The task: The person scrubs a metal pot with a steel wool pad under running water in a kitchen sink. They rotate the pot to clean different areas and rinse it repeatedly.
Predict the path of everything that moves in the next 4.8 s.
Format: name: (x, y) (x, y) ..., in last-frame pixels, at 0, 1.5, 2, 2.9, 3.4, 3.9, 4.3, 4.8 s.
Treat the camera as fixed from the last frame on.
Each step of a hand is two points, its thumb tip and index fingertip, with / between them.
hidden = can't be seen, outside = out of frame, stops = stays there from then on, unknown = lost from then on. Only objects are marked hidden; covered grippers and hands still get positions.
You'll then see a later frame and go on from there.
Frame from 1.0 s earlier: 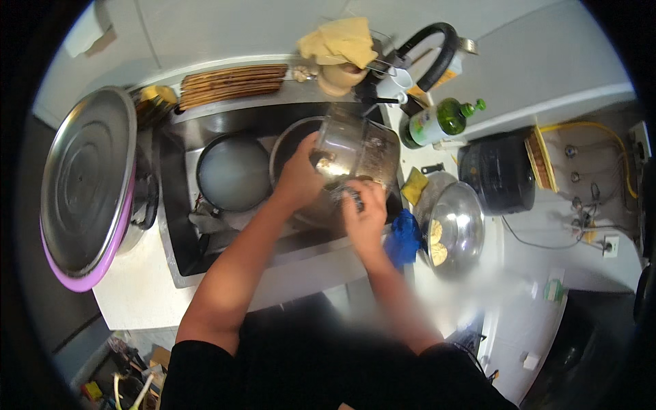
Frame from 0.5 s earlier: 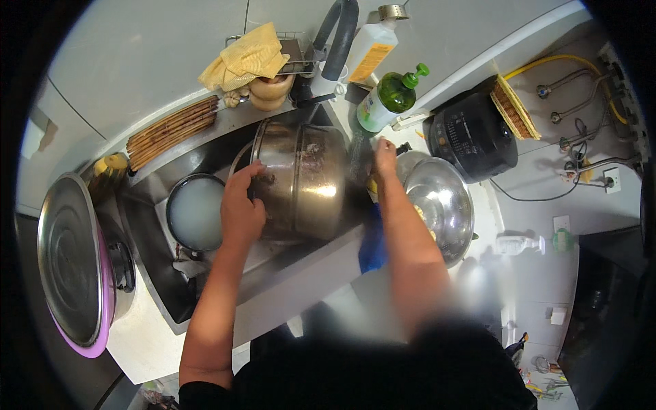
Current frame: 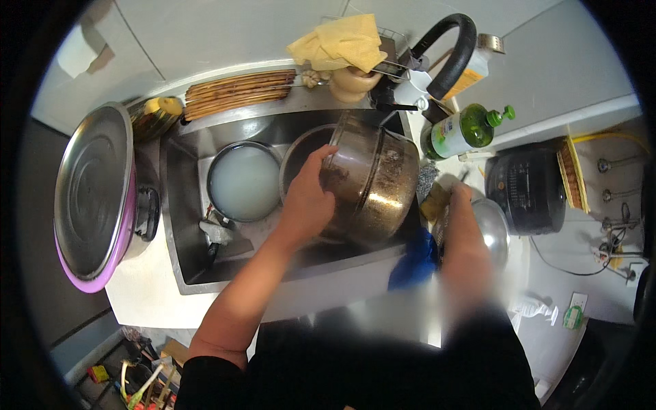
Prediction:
left hand: (322, 194)/(331, 151) (336, 193)/(347, 155) (337, 194)/(347, 153) (337, 193)/(345, 150) (336, 195)/(342, 151) (334, 197)/(341, 154) (334, 197)/(340, 153) (334, 195)/(335, 150)
right hand: (448, 180)/(450, 184) (354, 209)/(356, 201) (354, 208)/(353, 202) (352, 211)/(345, 207) stops

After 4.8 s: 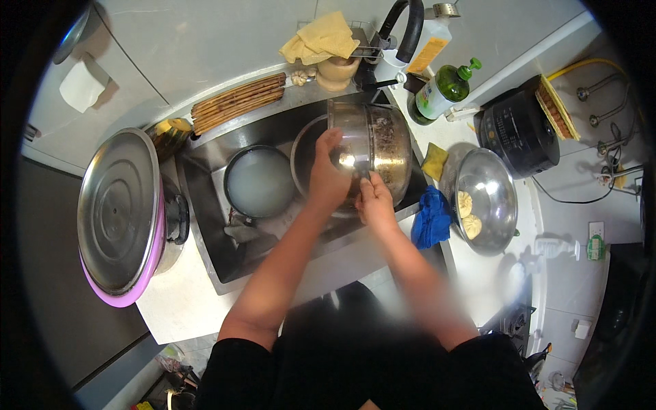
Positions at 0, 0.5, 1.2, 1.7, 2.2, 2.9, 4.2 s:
black-handled metal scraper: (363, 170) (367, 170) (360, 165) (360, 164) (364, 165) (360, 165) (352, 163)
right hand: (363, 179)/(356, 179) (377, 178)/(370, 162) (372, 171)/(366, 158) (371, 168)/(363, 157) (374, 168)/(366, 158) (371, 167)/(364, 158) (363, 167)/(357, 158)

